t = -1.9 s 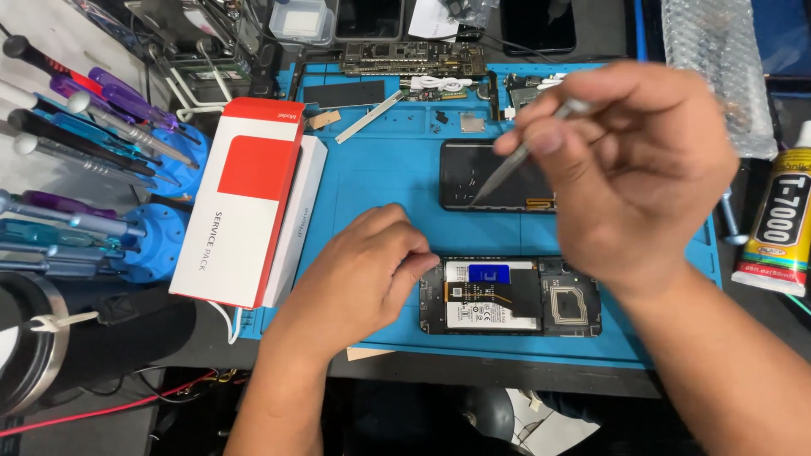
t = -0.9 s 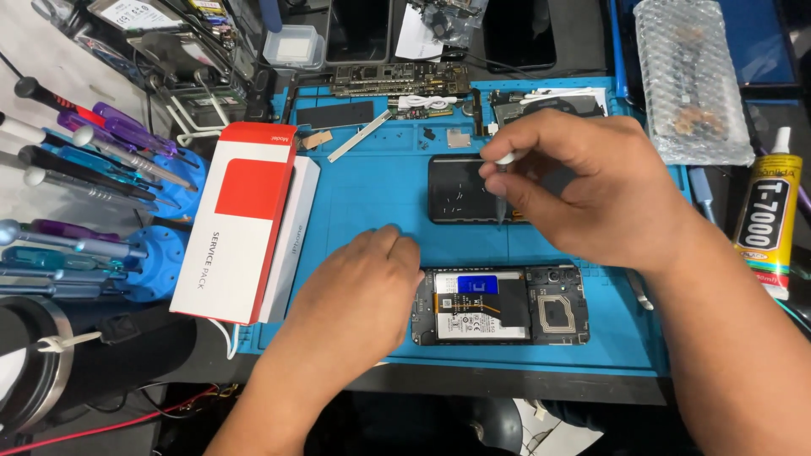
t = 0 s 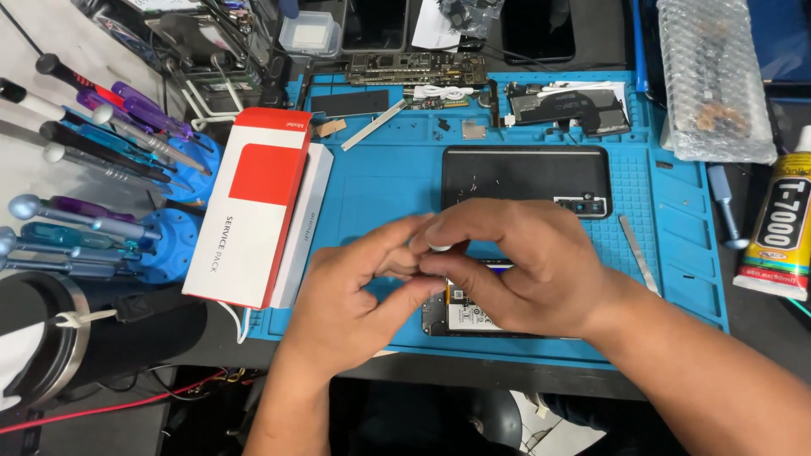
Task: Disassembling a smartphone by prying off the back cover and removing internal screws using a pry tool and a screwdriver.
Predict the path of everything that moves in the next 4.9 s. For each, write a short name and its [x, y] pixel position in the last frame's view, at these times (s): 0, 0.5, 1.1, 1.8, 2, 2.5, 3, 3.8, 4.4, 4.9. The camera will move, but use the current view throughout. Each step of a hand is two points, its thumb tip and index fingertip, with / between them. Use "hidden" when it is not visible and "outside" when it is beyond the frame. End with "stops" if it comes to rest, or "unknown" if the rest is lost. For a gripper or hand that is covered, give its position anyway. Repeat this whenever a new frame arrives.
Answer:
silver precision screwdriver: [440, 247] hidden hidden hidden hidden hidden [453, 250] [497, 177] [438, 272] [437, 278]
left hand: [438, 286]/[433, 220] [432, 288]/[432, 232] [412, 289]/[403, 290] [423, 293]/[401, 211] [422, 284]/[409, 216] [424, 290]/[418, 287] [423, 288]/[409, 301] [451, 218]/[462, 182] [445, 301]/[433, 221] [431, 300]/[417, 238]
right hand: [434, 264]/[440, 231] [426, 275]/[423, 253] [398, 301]/[381, 275] [420, 282]/[389, 271] [409, 303]/[384, 272] [422, 283]/[401, 262] [461, 238]/[448, 214] [486, 190]/[498, 136] [438, 292]/[431, 261] [426, 335]/[405, 297]

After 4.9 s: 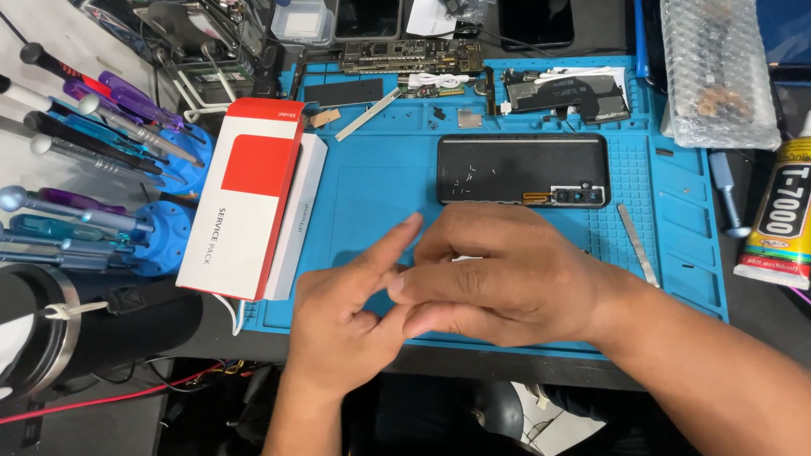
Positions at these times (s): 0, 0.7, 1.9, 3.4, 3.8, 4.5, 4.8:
silver precision screwdriver: [430, 268] [429, 279] [533, 154] [524, 138] [431, 274] [416, 281] [414, 282]
left hand: [426, 291]/[411, 228] [437, 300]/[418, 206] [440, 287]/[430, 292] [448, 190]/[438, 181] [437, 298]/[423, 226] [418, 298]/[396, 232] [415, 298]/[396, 234]
right hand: [418, 326]/[396, 287] [432, 282]/[408, 272] [524, 154]/[553, 110] [516, 124]/[528, 84] [419, 294]/[423, 267] [415, 295]/[412, 272] [414, 296]/[410, 275]

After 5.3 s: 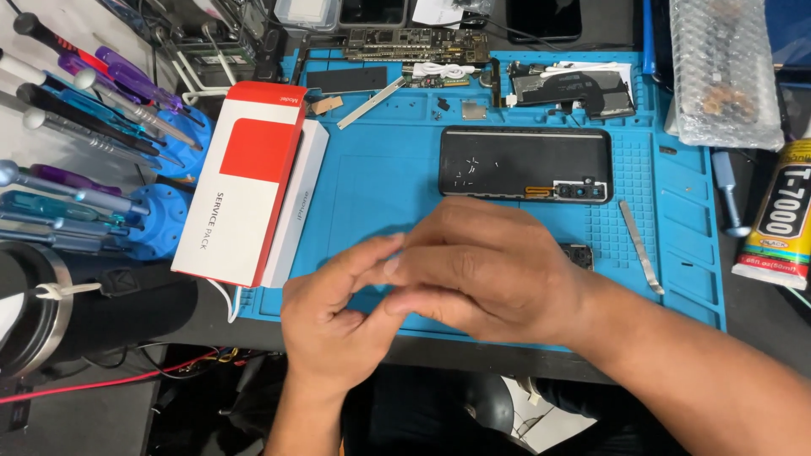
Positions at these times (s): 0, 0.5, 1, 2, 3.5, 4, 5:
silver precision screwdriver: hidden hidden hidden hidden [436, 270] [428, 284] [427, 299]
left hand: [415, 290]/[389, 243] [420, 283]/[382, 234] [420, 275]/[397, 289] [412, 289]/[406, 281] [447, 300]/[441, 234] [433, 306]/[439, 255] [437, 312]/[408, 227]
right hand: [400, 308]/[393, 274] [404, 298]/[384, 278] [401, 309]/[384, 272] [414, 283]/[387, 278] [441, 280]/[433, 256] [433, 289]/[420, 275] [444, 310]/[413, 303]

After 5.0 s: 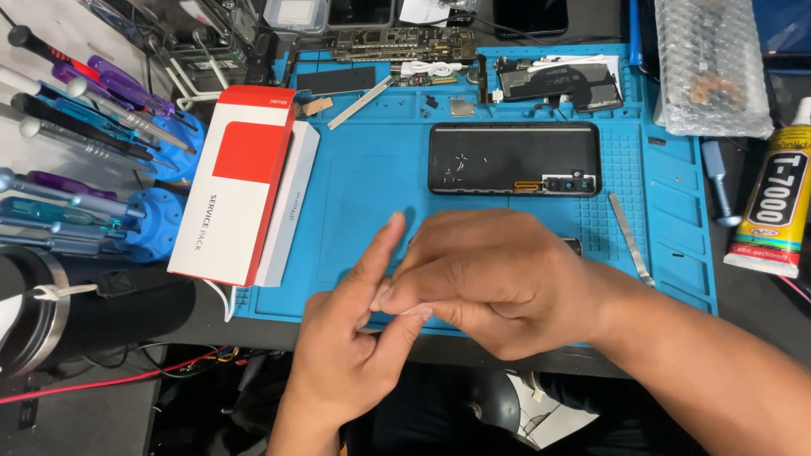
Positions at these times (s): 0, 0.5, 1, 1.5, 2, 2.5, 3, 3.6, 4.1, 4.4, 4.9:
silver precision screwdriver: [403, 296] [407, 303] [414, 294] [484, 212] [512, 122] [400, 298] [388, 300] [385, 312] [383, 323] [390, 319] [406, 324]
left hand: [424, 308]/[392, 225] [426, 306]/[398, 224] [418, 311]/[422, 294] [428, 293]/[413, 305] [430, 179]/[437, 175] [415, 309]/[391, 260] [410, 308]/[388, 262] [408, 317]/[391, 320] [421, 316]/[366, 244] [405, 313]/[405, 304] [399, 314]/[401, 306]
right hand: [421, 305]/[389, 298] [412, 305]/[388, 292] [407, 306]/[387, 288] [470, 215]/[476, 182] [500, 124]/[512, 85] [411, 298]/[393, 280] [407, 300]/[383, 281] [389, 345]/[366, 317] [390, 335]/[374, 318] [400, 324]/[371, 312] [402, 317]/[382, 313]

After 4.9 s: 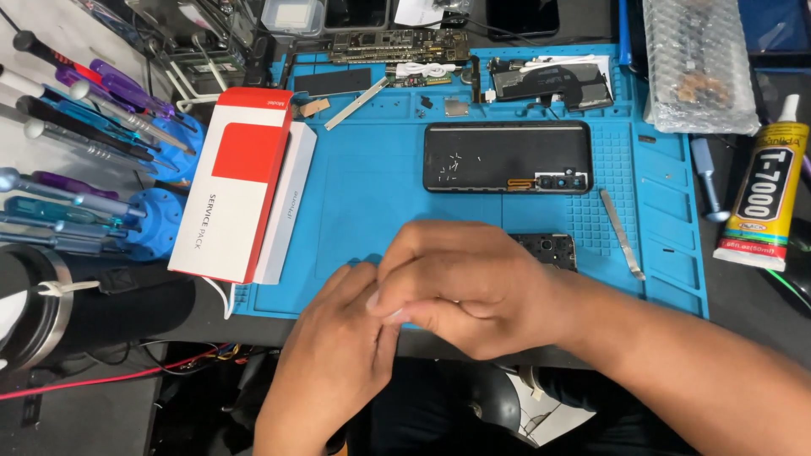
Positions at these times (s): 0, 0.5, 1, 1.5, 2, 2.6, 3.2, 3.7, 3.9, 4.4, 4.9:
silver precision screwdriver: [394, 313] [447, 219] [670, 198] [711, 237] [711, 264] stops
flat metal pry tool: [621, 234] [621, 234] [621, 234] [621, 234] [618, 223] [659, 267] [636, 293] [719, 297] [572, 320] [545, 297] [541, 310]
opened smartphone body with exposed battery: [489, 271] [490, 271] [488, 275] [488, 275] [494, 272] [495, 275] [509, 270] [510, 268] [509, 269] [502, 269] [504, 274]
left hand: [394, 310]/[396, 302] [407, 294]/[397, 298] [445, 163]/[450, 170] [411, 154]/[416, 171] [497, 323]/[491, 252] [490, 313]/[489, 262] [499, 304]/[475, 268] [497, 302]/[475, 265] [498, 305]/[474, 268] [495, 312]/[476, 269] [495, 317]/[480, 271]
right hand: [394, 309]/[375, 305] [443, 239]/[443, 206] [665, 210]/[663, 174] [703, 260]/[712, 214] [627, 281]/[638, 241] [682, 299]/[670, 281] [654, 340]/[648, 298] [687, 342]/[675, 321] [590, 368]/[580, 341] [566, 341]/[553, 325] [557, 383]/[539, 345]

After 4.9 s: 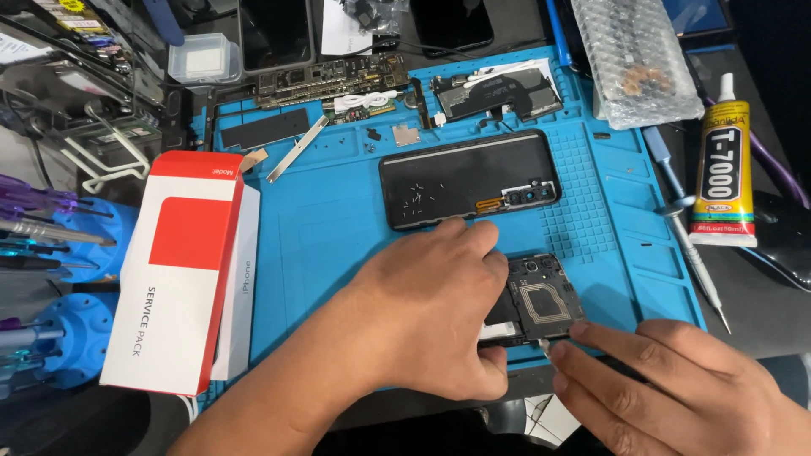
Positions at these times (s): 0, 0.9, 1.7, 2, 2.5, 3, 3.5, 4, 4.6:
flat metal pry tool: [546, 348] [542, 357] [536, 355] [587, 357] [678, 360] [586, 355] [584, 351] [600, 346] [593, 352]
left hand: [497, 362]/[470, 309] [482, 356]/[478, 299] [528, 384]/[488, 296] [525, 358]/[498, 302] [521, 351]/[500, 298] [531, 357]/[488, 310] [528, 355]/[487, 312] [532, 348]/[485, 306] [530, 353]/[489, 305]
right hand: [577, 420]/[550, 384] [567, 423]/[547, 384] [556, 413]/[543, 382] [562, 409]/[545, 377] [639, 367]/[638, 354] [626, 413]/[609, 381] [623, 403]/[606, 375] [651, 373]/[631, 360] [634, 413]/[614, 387]

